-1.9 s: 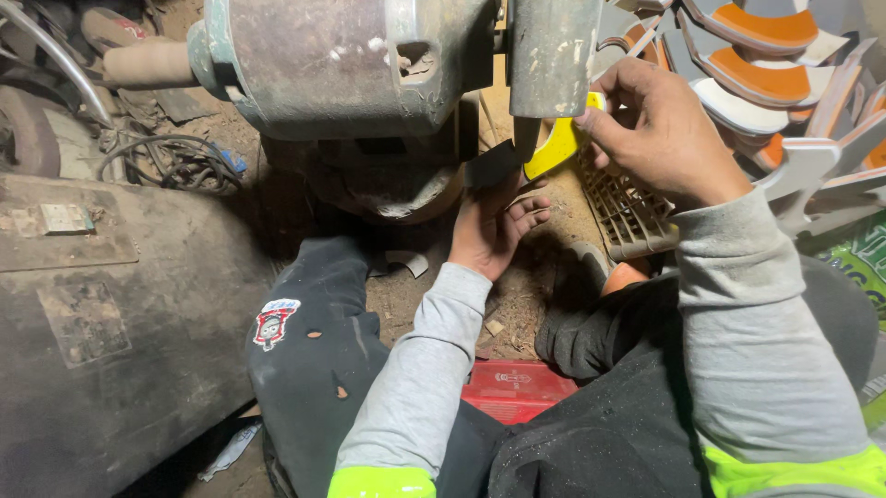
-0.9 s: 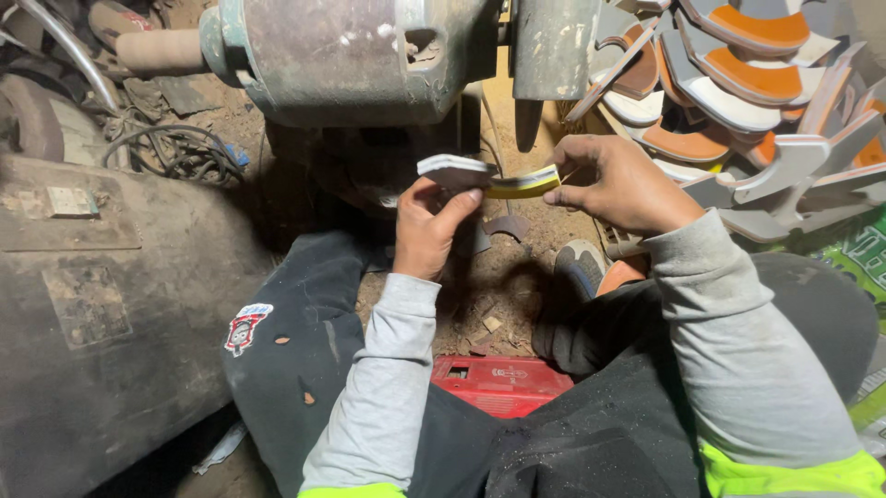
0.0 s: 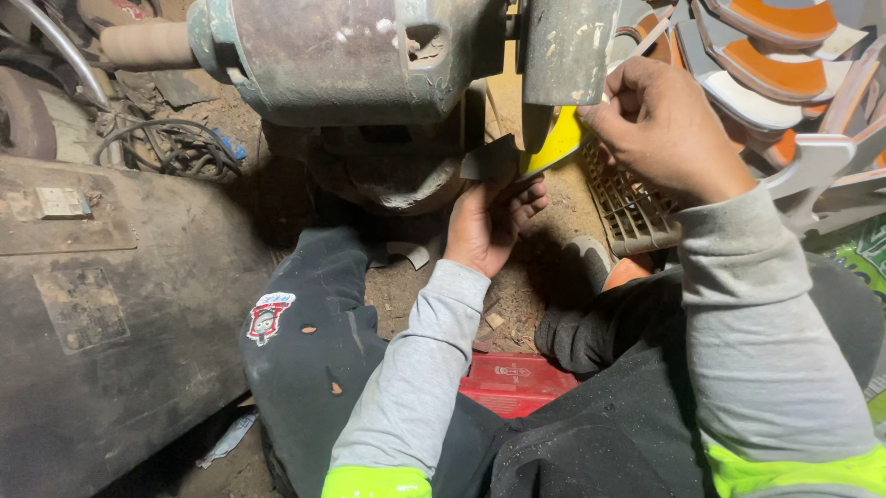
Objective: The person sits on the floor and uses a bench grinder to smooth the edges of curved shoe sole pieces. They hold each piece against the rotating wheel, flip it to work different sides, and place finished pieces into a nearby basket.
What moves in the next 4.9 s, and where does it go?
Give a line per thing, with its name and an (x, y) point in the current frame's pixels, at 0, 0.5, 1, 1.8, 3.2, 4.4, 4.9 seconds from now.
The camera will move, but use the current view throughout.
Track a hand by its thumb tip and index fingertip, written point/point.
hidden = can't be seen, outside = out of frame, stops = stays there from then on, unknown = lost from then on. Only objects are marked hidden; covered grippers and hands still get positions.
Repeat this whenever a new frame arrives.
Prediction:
yellow and grey curved sole piece: (534, 162) (496, 187) (511, 180) (522, 163) (519, 162) (528, 155) (499, 169)
left hand: (499, 170)/(520, 163) (471, 184)/(481, 180) (487, 182)/(496, 173) (489, 171)/(510, 164) (491, 176)/(507, 166) (492, 166)/(512, 155) (471, 172)/(481, 175)
right hand: (586, 107)/(601, 113) (546, 160)/(562, 161) (583, 171)/(590, 164) (579, 113)/(596, 122) (577, 122)/(592, 114) (588, 118)/(594, 99) (554, 138)/(564, 131)

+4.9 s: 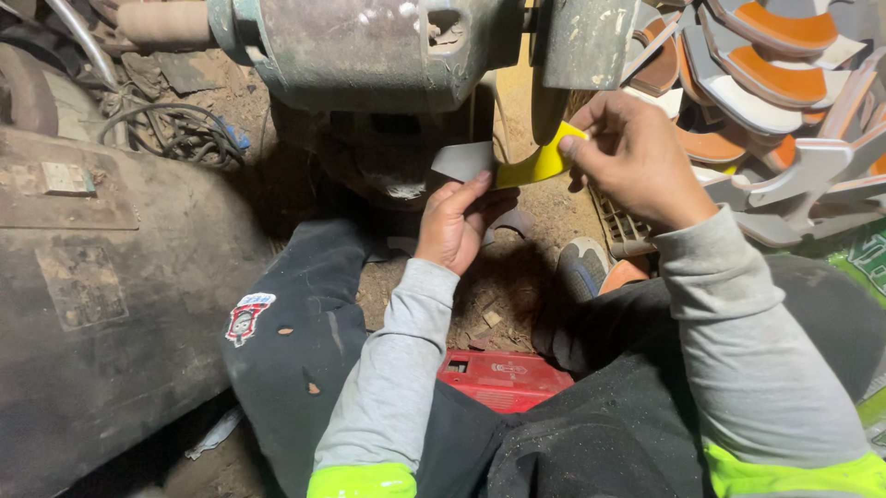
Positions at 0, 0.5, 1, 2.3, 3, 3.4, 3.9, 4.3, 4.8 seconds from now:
yellow and grey curved sole piece: (507, 174) (496, 182) (514, 171) (493, 198) (543, 212) (555, 204) (557, 192) (555, 187) (541, 173)
left hand: (478, 176)/(488, 180) (481, 203)/(478, 179) (488, 176)/(498, 164) (463, 187)/(469, 184) (535, 246)/(526, 211) (550, 247)/(535, 212) (600, 227)/(588, 200) (597, 231)/(592, 215) (565, 199)/(557, 214)
right hand: (565, 146)/(574, 138) (549, 199)/(553, 173) (577, 141)/(577, 131) (569, 206)/(549, 175) (601, 181)/(587, 157) (572, 194)/(567, 140) (554, 190)/(546, 133) (551, 174)/(546, 125) (546, 140)/(564, 128)

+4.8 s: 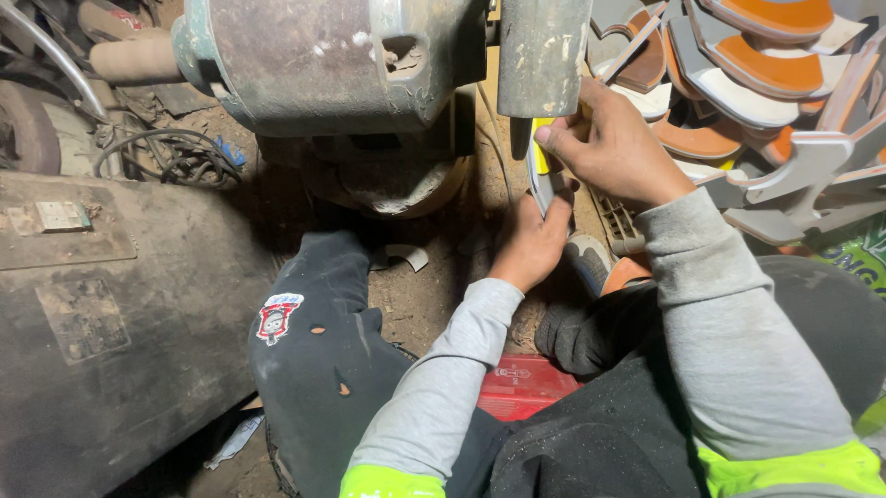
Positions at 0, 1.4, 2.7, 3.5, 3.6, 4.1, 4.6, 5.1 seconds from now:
yellow and grey curved sole piece: (540, 169) (544, 180) (537, 196) (885, 74) (832, 96) (764, 138) (759, 161) (759, 161)
white and grey curved sole piece: (397, 252) (397, 252) (397, 252) (397, 252) (397, 252) (406, 267) (429, 268) (573, 186)
left hand: (566, 194)/(559, 209) (582, 224)/(573, 238) (535, 228)/(534, 227) (471, 265)/(470, 248) (440, 260)/(435, 248) (413, 275)/(402, 256) (424, 278)/(414, 262) (546, 241)/(534, 200)
right hand: (541, 135)/(560, 121) (540, 156)/(532, 119) (615, 170)/(603, 170) (864, 109)/(876, 83) (819, 133)/(828, 122) (808, 128)/(800, 127) (674, 141)/(670, 134) (553, 179)/(564, 148)

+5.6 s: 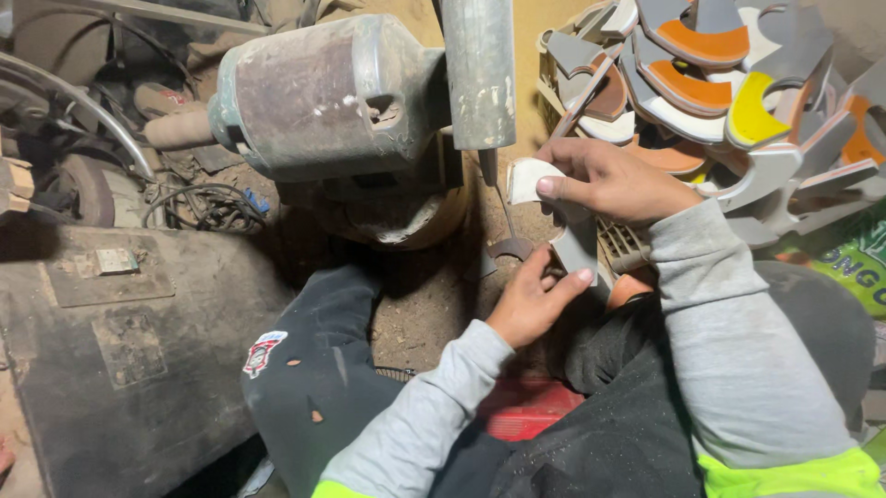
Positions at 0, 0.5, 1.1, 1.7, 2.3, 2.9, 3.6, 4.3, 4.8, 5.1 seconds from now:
left hand: (583, 275)/(575, 249) (597, 237)/(607, 239) (593, 225)/(605, 234) (590, 242)/(591, 245) (599, 228)/(612, 229) (589, 250)/(585, 240) (600, 227)/(608, 227) (629, 238)/(606, 218) (633, 231)/(621, 215) (619, 243)/(619, 223)
right hand: (537, 188)/(529, 182) (528, 167)/(528, 160) (525, 151)/(518, 134) (533, 171)/(525, 159) (531, 152)/(520, 140) (552, 174)/(545, 151) (531, 149)/(525, 136) (554, 195)/(539, 157) (539, 192)/(557, 170) (532, 186)/(554, 166)

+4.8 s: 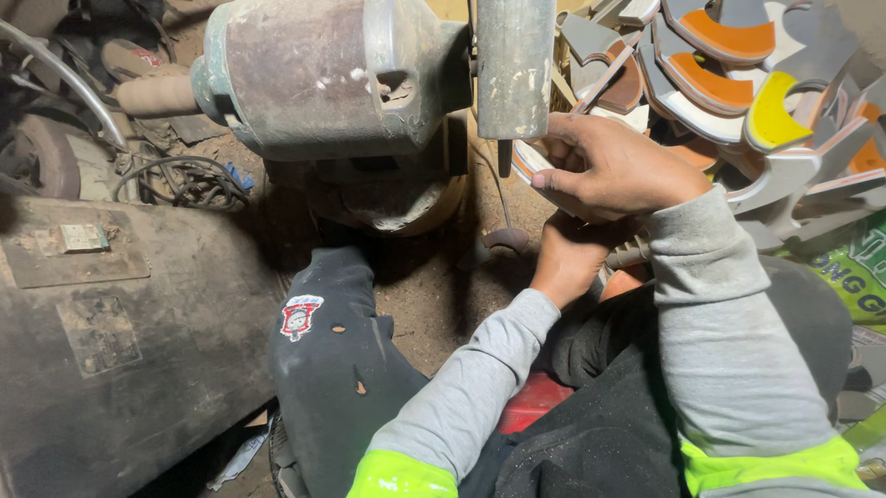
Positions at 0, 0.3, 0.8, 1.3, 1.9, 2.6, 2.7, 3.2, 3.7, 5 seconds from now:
white and grey curved sole piece: (556, 192) (560, 195) (552, 196) (539, 175) (535, 176) (573, 206) (576, 202) (559, 192) (543, 186) (572, 226)
left hand: (628, 224)/(616, 207) (613, 236)/(613, 216) (581, 217)/(586, 212) (552, 184)/(560, 192) (550, 192)/(556, 200) (609, 252)/(579, 229) (605, 249)/(575, 226) (617, 236)/(595, 212) (560, 202)/(567, 197) (619, 257)/(606, 244)
right hand: (537, 180)/(557, 158) (530, 173)/(553, 153) (538, 148)/(553, 136) (535, 128)/(540, 109) (532, 136)/(537, 119) (577, 195)/(545, 151) (579, 188)/(552, 144) (543, 173)/(537, 130) (533, 150)/(535, 131) (568, 206)/(566, 171)

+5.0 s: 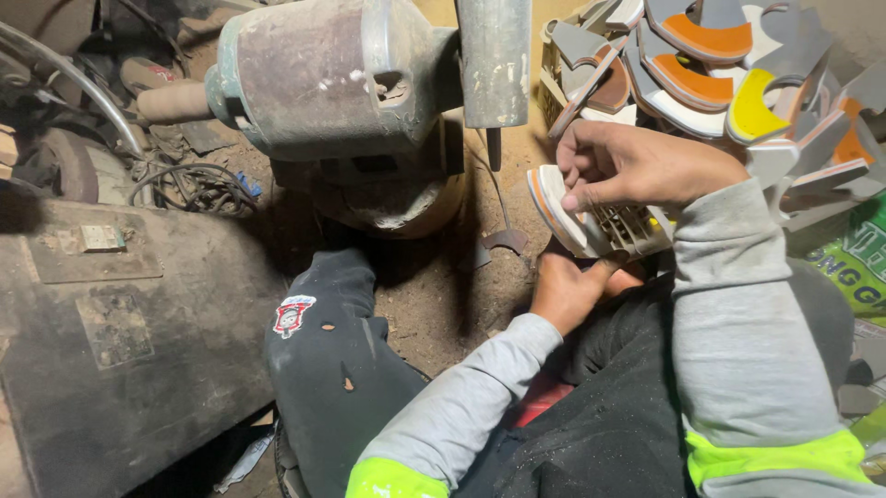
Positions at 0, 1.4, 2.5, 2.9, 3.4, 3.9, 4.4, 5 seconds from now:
white and grey curved sole piece: (570, 228) (537, 153) (527, 169) (527, 169) (562, 214) (535, 191) (528, 172) (526, 174)
left hand: (618, 258)/(605, 247) (602, 226)/(610, 203) (537, 195)/(531, 189) (539, 200)/(537, 188) (586, 248)/(581, 232) (557, 217)/(563, 199) (547, 188)/(562, 187) (548, 195)/(562, 195)
right hand: (565, 207)/(562, 174) (537, 167)/(553, 145) (525, 110)/(541, 107) (523, 114)/(537, 110) (554, 182)/(553, 185) (527, 143)/(543, 138) (523, 120)/(543, 114) (520, 122)/(541, 109)

